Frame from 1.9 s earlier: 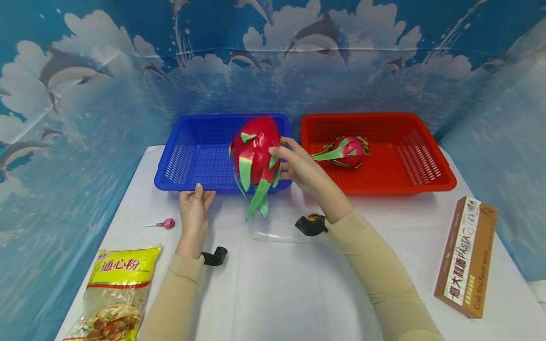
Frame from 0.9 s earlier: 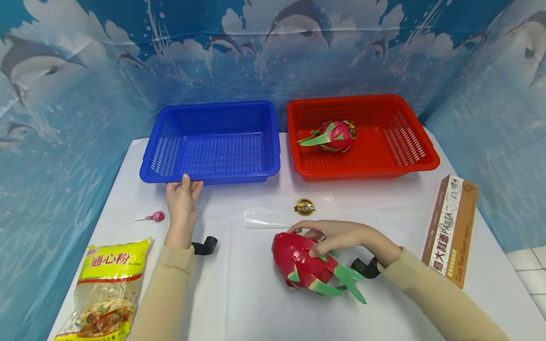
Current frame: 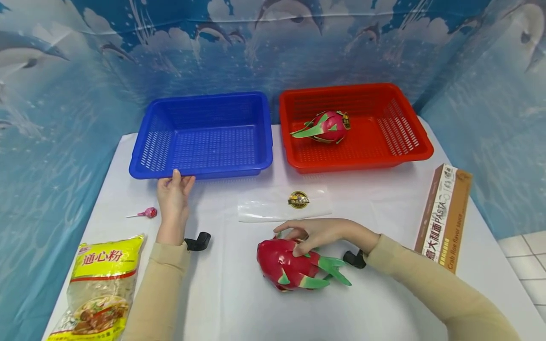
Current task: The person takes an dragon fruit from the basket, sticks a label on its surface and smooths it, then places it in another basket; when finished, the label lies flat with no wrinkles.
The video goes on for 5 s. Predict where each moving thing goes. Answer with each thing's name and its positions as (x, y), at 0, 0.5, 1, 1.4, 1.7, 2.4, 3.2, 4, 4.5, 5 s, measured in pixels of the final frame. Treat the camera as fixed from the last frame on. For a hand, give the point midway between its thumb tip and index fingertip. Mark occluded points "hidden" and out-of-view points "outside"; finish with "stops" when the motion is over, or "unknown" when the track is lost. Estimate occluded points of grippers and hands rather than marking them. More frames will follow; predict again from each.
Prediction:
left hand: (184, 170) (194, 175) (268, 234) (280, 249) (280, 251) (280, 251) (280, 250) (268, 227) (247, 197) (251, 200)
right hand: (292, 245) (290, 245) (291, 245) (292, 245) (295, 242) (309, 190) (307, 191) stops

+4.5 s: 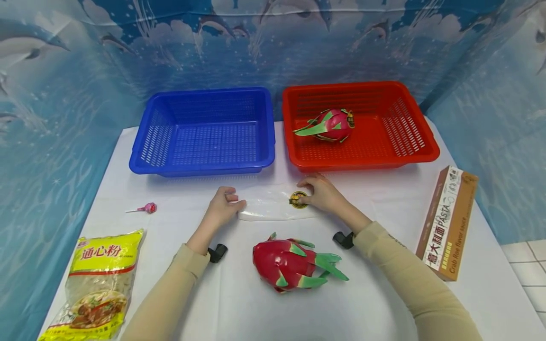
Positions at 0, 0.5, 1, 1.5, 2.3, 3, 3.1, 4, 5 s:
round gold and black label: (299, 200) (298, 199) (298, 200) (298, 202) (286, 211) (282, 206) (281, 207) (282, 208) (292, 229)
glossy white backing sheet: (282, 203) (280, 203) (278, 200) (279, 201) (271, 202) (271, 197) (270, 197) (269, 204) (277, 207)
left hand: (248, 195) (252, 198) (254, 197) (254, 198) (283, 200) (282, 202) (281, 202) (283, 201) (286, 194)
right hand: (307, 194) (307, 194) (308, 192) (308, 191) (294, 200) (294, 192) (295, 195) (293, 202) (304, 221)

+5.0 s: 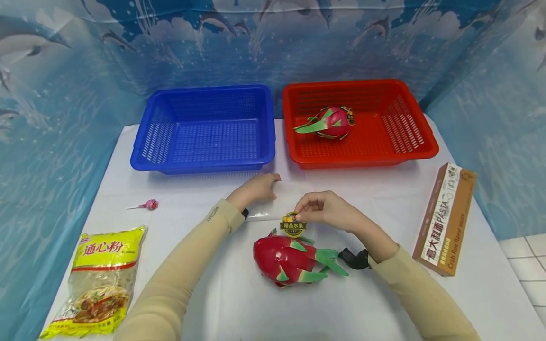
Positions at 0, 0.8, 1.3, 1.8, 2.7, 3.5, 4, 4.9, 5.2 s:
round gold and black label: (293, 224) (288, 251) stops
left hand: (286, 191) (287, 184) (286, 232) (287, 241) stops
right hand: (305, 218) (297, 247) (295, 246) (296, 245) (296, 244) (289, 243) (292, 239) stops

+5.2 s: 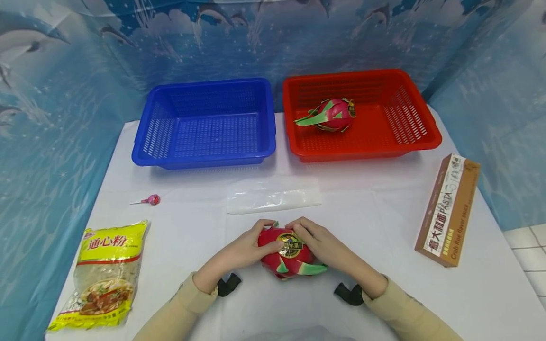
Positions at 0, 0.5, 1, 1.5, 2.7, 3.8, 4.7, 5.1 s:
left hand: (287, 232) (287, 232) (288, 232) (287, 233) (287, 233) (288, 236) (287, 244) (286, 244)
right hand: (296, 231) (296, 236) (301, 238) (298, 239) (294, 240) (294, 236) (306, 225) (362, 168)

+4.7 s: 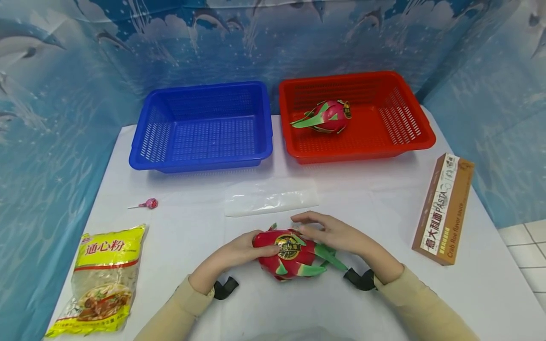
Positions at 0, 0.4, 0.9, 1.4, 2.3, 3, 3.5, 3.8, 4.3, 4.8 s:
large red dragon fruit: (286, 254) (285, 254) (286, 254) (286, 254) (330, 119) (358, 122) (360, 127) (355, 128) (352, 130) (351, 131)
round gold and black label: (287, 246) (287, 247) (287, 248) (288, 247) (330, 116) (365, 123) (369, 129) (364, 134) (358, 136) (358, 137)
left hand: (285, 246) (285, 246) (284, 244) (285, 243) (322, 122) (356, 116) (360, 119) (356, 125) (349, 126) unknown
right hand: (304, 226) (358, 168) (419, 146) (417, 143) (420, 143) stops

